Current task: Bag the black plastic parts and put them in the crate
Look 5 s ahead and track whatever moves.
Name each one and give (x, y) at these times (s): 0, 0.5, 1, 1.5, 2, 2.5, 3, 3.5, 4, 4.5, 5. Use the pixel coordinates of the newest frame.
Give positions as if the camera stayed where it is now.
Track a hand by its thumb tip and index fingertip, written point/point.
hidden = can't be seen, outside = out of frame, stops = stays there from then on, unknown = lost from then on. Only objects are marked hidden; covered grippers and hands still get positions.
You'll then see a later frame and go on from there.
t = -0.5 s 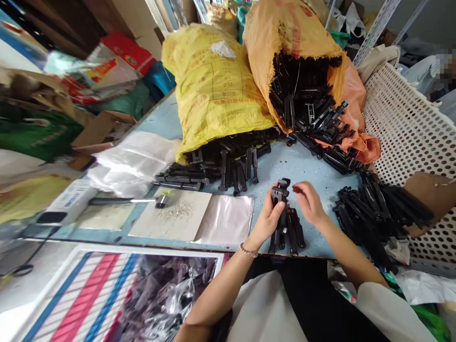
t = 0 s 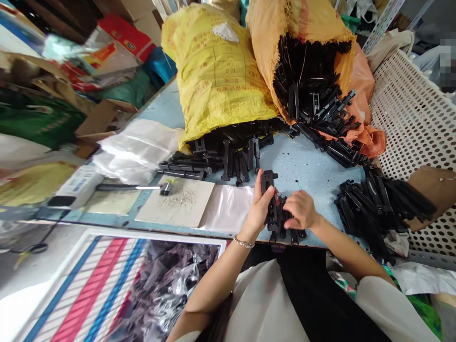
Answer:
black plastic parts bunch: (265, 142) (265, 142) (265, 142) (265, 142) (265, 142) (270, 155) (281, 200) (262, 198) (259, 212) (258, 213) (254, 212)
black plastic parts bunch: (254, 155) (254, 155) (247, 183) (261, 194) (251, 205) (274, 212) stops
black plastic parts bunch: (270, 197) (269, 215) (276, 214) (287, 211) stops
left hand: (276, 186)/(263, 171) (267, 205)/(264, 197) (253, 182)/(248, 174) (267, 191)/(263, 182) (254, 196)/(254, 200) (257, 193)/(253, 183) (282, 205)/(276, 183) (266, 192)/(258, 175) (262, 202)/(256, 191) (256, 209)/(258, 195) (238, 206)/(233, 211)
right hand: (282, 217)/(282, 206) (260, 164)/(260, 160) (261, 198)/(258, 188) (276, 187)/(275, 193) (262, 176)/(260, 178) (270, 160)/(271, 159) (289, 193)/(286, 189) (272, 210)/(274, 214) (284, 220)/(281, 204) (269, 235)/(267, 217) (271, 220)/(268, 217)

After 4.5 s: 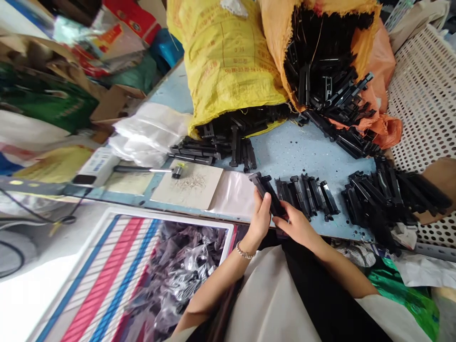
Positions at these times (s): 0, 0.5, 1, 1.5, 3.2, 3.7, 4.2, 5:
black plastic parts bunch: (269, 195) (266, 193) (262, 195) (248, 206) (193, 257) hidden hidden hidden
black plastic parts bunch: (286, 195) (286, 195) (286, 195) (286, 195) (286, 195) (286, 195) (279, 197) (250, 210)
clear plastic bag: hidden (241, 194) (241, 195) (243, 193) (210, 242) hidden hidden hidden
left hand: (264, 195)/(265, 183) (245, 193)/(240, 197) (243, 191)/(240, 195) (238, 193)/(238, 192) (197, 260)/(203, 249) unknown
right hand: (275, 221)/(274, 204) (278, 207)/(275, 205) (278, 204)/(270, 213) (270, 205)/(258, 218) (239, 249)/(236, 237) (287, 210)/(284, 195) (288, 206)/(285, 201) (263, 214)/(263, 215)

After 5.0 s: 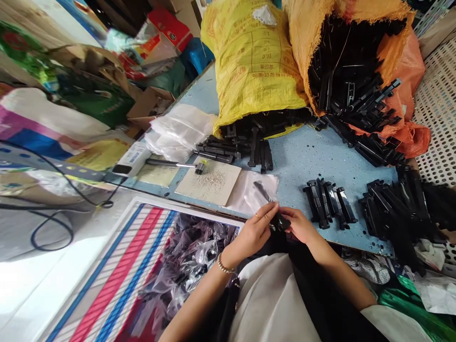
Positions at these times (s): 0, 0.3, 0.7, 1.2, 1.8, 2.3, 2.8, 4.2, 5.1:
black plastic parts bunch: (272, 209) (268, 203) (231, 254) hidden hidden hidden hidden hidden hidden
black plastic parts bunch: (316, 203) (316, 203) (316, 203) (316, 203) (291, 204) (275, 206) (282, 199) hidden hidden
black plastic parts bunch: (332, 203) (332, 203) (332, 203) (332, 203) (332, 203) (332, 203) (332, 203) (325, 200) (288, 211)
clear plastic bag: (261, 195) (266, 200) (233, 252) hidden hidden hidden hidden hidden hidden
clear plastic bag: hidden hidden (253, 194) (253, 194) (256, 194) (258, 193) (262, 189) hidden hidden
left hand: (264, 222)/(279, 205) (271, 231)/(286, 214) (228, 266)/(239, 253) (242, 231)/(240, 239) (261, 193)/(258, 195) (248, 197)/(254, 185) (259, 213)/(268, 196) (238, 242)/(233, 250) (256, 195)/(255, 195)
right hand: (279, 215)/(279, 216) (277, 216)/(275, 218) (292, 220)/(285, 210) (319, 194)/(304, 190) (299, 207)/(297, 215) (281, 206)/(283, 214) (285, 210)/(281, 212) (329, 209)/(331, 202) (295, 220)/(295, 218)

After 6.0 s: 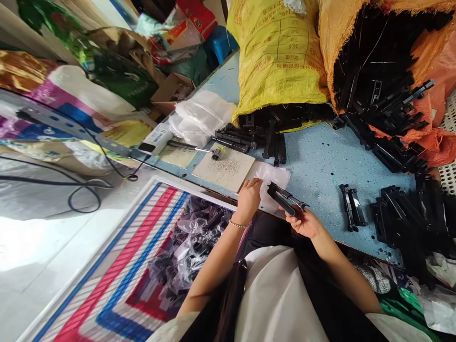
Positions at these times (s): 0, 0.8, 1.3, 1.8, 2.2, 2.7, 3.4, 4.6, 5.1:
black plastic parts bunch: (286, 200) (239, 209) (181, 214) hidden hidden hidden hidden hidden hidden
black plastic parts bunch: hidden hidden hidden hidden (213, 237) (232, 228) (242, 243) (240, 225) (193, 249)
clear plastic bag: (269, 183) (249, 200) (189, 213) hidden hidden hidden hidden hidden hidden
clear plastic bag: hidden hidden hidden hidden (209, 228) (225, 226) (241, 217) (235, 218) (193, 249)
left hand: (256, 187)/(266, 183) (257, 247)/(266, 234) (203, 218)/(197, 208) (210, 223)/(207, 221) (206, 246)/(207, 234) (210, 227)/(218, 226) (234, 224)/(234, 226) (237, 233)/(240, 241) (188, 237)/(192, 236)
right hand: (291, 207)/(285, 207) (262, 232)/(258, 215) (265, 201)/(268, 196) (268, 203)/(269, 199) (229, 232)/(220, 227) (239, 232)/(244, 233) (252, 241)/(252, 251) (242, 227)/(243, 219) (242, 245)/(238, 238)

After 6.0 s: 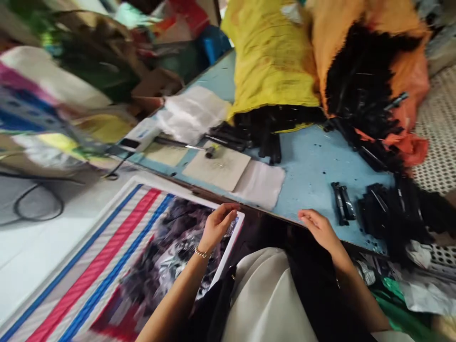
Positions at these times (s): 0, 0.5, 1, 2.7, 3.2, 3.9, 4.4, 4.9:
black plastic parts bunch: (343, 203) (342, 202) (300, 196) (192, 238) hidden hidden hidden hidden
black plastic parts bunch: hidden (275, 148) (275, 148) (275, 148) (275, 148) (309, 162) (316, 208) (311, 197)
clear plastic bag: (260, 184) (265, 182) (263, 184) (189, 234) hidden hidden hidden hidden
left hand: (236, 211)/(238, 207) (274, 192)/(275, 195) (269, 186)/(261, 186) (206, 246)/(212, 237) (221, 214)/(217, 215) (303, 169)/(304, 156) (317, 198)/(320, 198) (317, 197)/(311, 179)
right hand: (305, 217)/(300, 213) (345, 211)/(346, 207) (306, 206)/(303, 210) (278, 211)/(274, 205) (283, 208)/(280, 207) (323, 189)/(317, 185) (335, 187)/(317, 178) (322, 192)/(319, 187)

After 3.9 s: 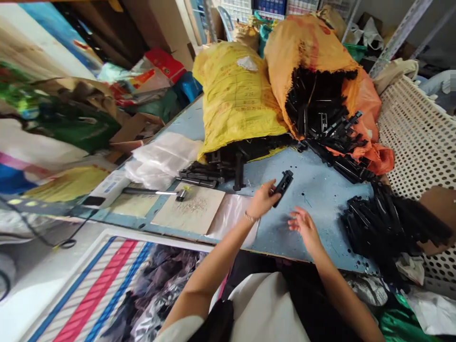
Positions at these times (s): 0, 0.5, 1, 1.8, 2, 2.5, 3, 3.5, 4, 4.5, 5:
black plastic parts bunch: (282, 187) (290, 240) (283, 228) (286, 223) (281, 231) (278, 223) (281, 227) (283, 230) (283, 235) (282, 241) (282, 241)
black plastic parts bunch: hidden hidden hidden hidden hidden hidden hidden (373, 170) (294, 214) (278, 207) (267, 218)
left hand: (277, 195)/(276, 182) (289, 229)/(295, 224) (286, 229)/(282, 208) (288, 226)/(283, 205) (286, 224)/(285, 209) (284, 216)/(284, 203) unknown
right hand: (296, 215)/(293, 209) (300, 217)/(285, 207) (291, 222)/(289, 217) (296, 214)/(296, 232) (289, 223)/(296, 227) (286, 221)/(291, 229) (281, 239)/(288, 240) (375, 171)/(368, 161) (313, 197)/(306, 189) (282, 233)/(287, 223) (320, 173)/(319, 177)

